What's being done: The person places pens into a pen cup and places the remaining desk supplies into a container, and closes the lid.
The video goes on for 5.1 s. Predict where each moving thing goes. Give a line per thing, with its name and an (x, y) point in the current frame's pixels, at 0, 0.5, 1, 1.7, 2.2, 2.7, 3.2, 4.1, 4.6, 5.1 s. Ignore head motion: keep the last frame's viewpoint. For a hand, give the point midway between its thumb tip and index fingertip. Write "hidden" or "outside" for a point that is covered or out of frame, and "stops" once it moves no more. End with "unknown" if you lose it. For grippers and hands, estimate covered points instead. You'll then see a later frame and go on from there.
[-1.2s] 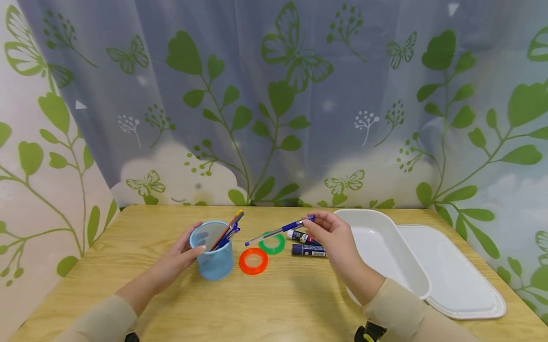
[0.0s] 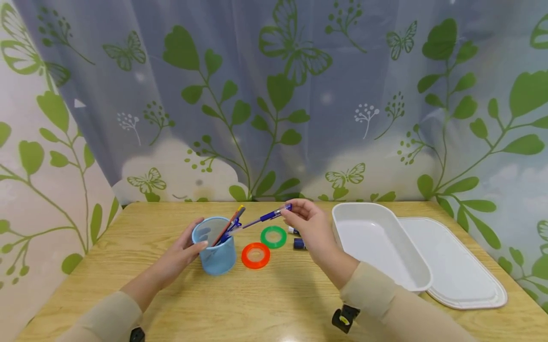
blue ballpoint pen: (261, 219) (244, 224) (237, 226) (231, 225) stops
right hand: (283, 206) (266, 210) (256, 212) (247, 208) (240, 209) (238, 214) (239, 216) (247, 216) (263, 222) (272, 224)

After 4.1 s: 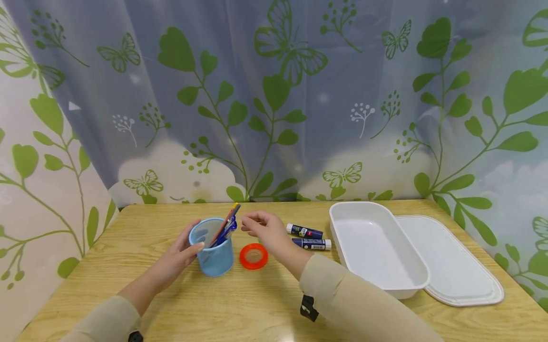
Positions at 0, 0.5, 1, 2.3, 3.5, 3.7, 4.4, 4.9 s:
orange tape roll: (253, 256) (253, 256) (253, 256) (254, 257) (249, 259) (248, 261) (256, 248) (274, 246)
right hand: (245, 217) (261, 222) (270, 224) (258, 247) (251, 252) (251, 250) (259, 242) (277, 241)

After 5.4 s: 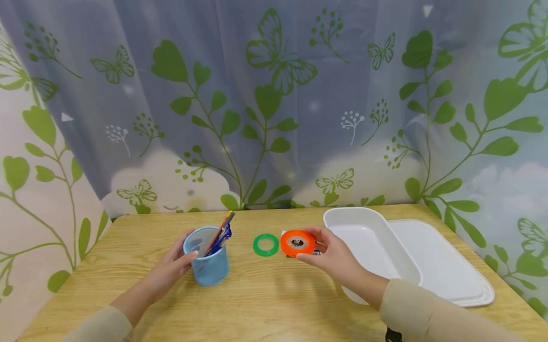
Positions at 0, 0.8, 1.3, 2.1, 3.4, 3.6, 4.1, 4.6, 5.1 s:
orange tape roll: (298, 243) (322, 234) (332, 226) (335, 212) (340, 202) (341, 209) (340, 221) (340, 231) (340, 236)
right hand: (298, 238) (323, 230) (331, 224) (334, 208) (338, 200) (338, 204) (336, 219) (336, 227) (335, 229)

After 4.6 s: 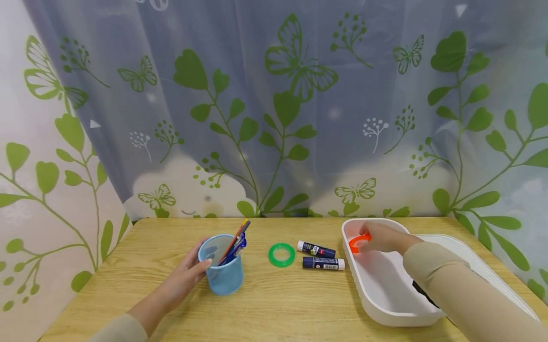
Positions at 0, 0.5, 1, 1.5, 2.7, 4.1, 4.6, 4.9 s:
green tape roll: (282, 255) (282, 255) (282, 255) (282, 255) (282, 251) (280, 243) (304, 241) (334, 241)
right hand: (356, 239) (354, 241) (355, 218) (339, 210) (284, 240) (282, 236) (305, 236) (333, 235)

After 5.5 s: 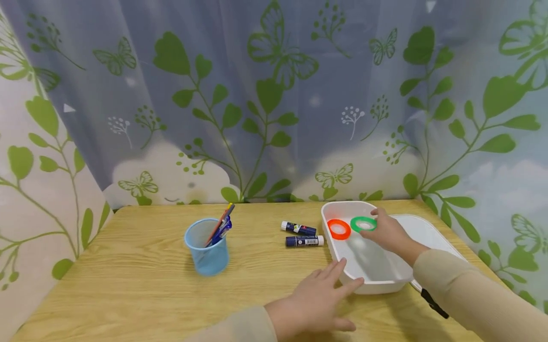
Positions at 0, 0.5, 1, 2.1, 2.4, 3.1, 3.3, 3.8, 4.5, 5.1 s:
navy glue stick with white end: (305, 241) (305, 241) (305, 241) (305, 241) (305, 241) (308, 241) (308, 238) (312, 233) (343, 228) (363, 237)
right hand: (362, 221) (360, 224) (368, 219) (385, 258) stops

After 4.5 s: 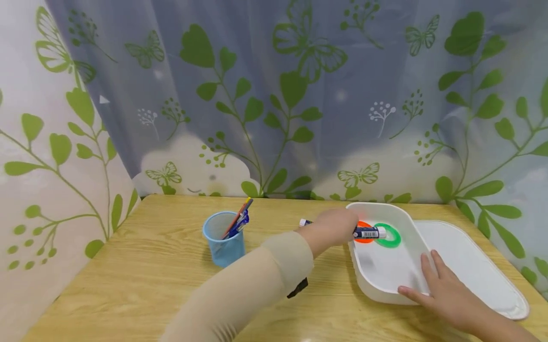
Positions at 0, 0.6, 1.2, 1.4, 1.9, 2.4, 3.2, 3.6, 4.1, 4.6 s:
navy glue stick with white end: (366, 233) (386, 242) (391, 245) (383, 251) (379, 249) stops
navy glue stick with white end: (307, 223) (307, 223) (307, 223) (307, 223) (307, 223) (307, 223) (320, 234) (318, 238) (318, 222) (346, 230)
left hand: (348, 232) (368, 242) (373, 240) (372, 237) (348, 223) (324, 222) (311, 229) (314, 236) (321, 217) (349, 224)

